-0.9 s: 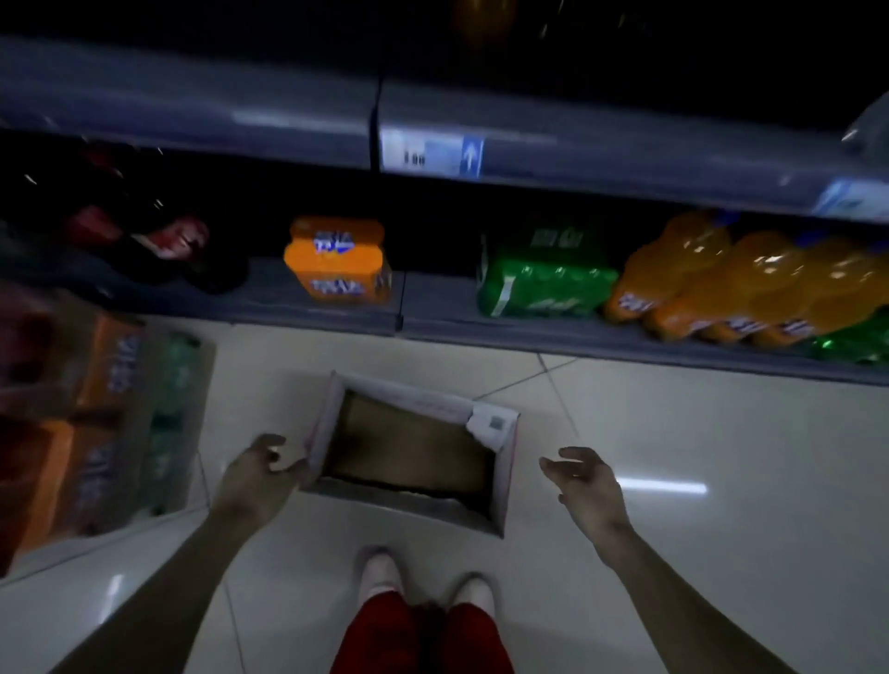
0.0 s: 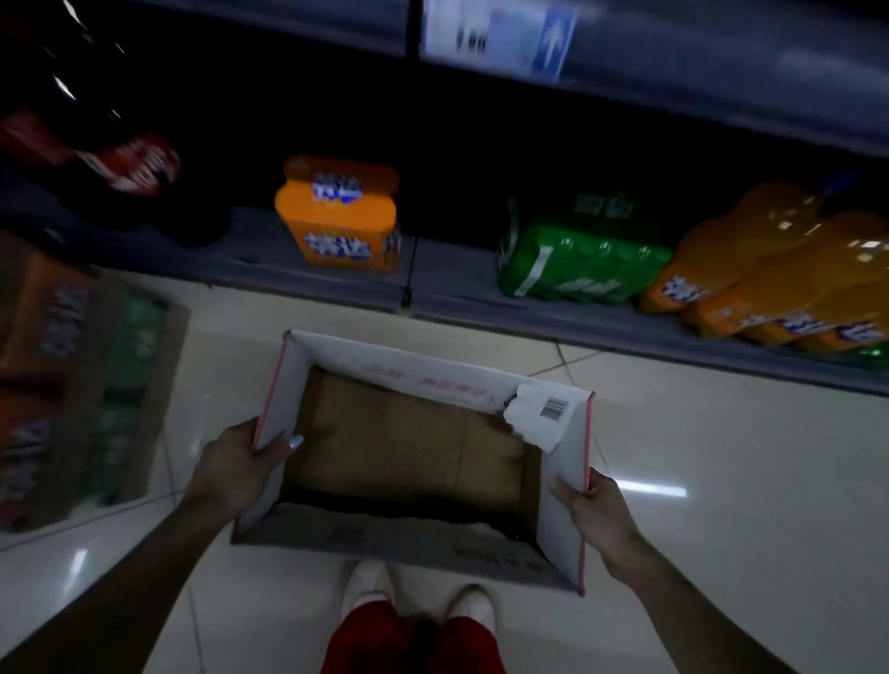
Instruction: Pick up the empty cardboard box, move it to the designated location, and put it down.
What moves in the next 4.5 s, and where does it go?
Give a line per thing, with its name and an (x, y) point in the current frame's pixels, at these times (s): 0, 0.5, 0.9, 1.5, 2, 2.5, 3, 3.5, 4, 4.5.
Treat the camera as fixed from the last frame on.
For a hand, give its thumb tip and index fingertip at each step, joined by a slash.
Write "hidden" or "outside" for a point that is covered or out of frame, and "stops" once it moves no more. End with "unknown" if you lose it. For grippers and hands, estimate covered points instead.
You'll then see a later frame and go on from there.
empty white cardboard box: (414, 459) outside hidden hidden hidden hidden hidden hidden outside outside
right hand: (545, 479)/(549, 468) outside/(790, 472) unknown

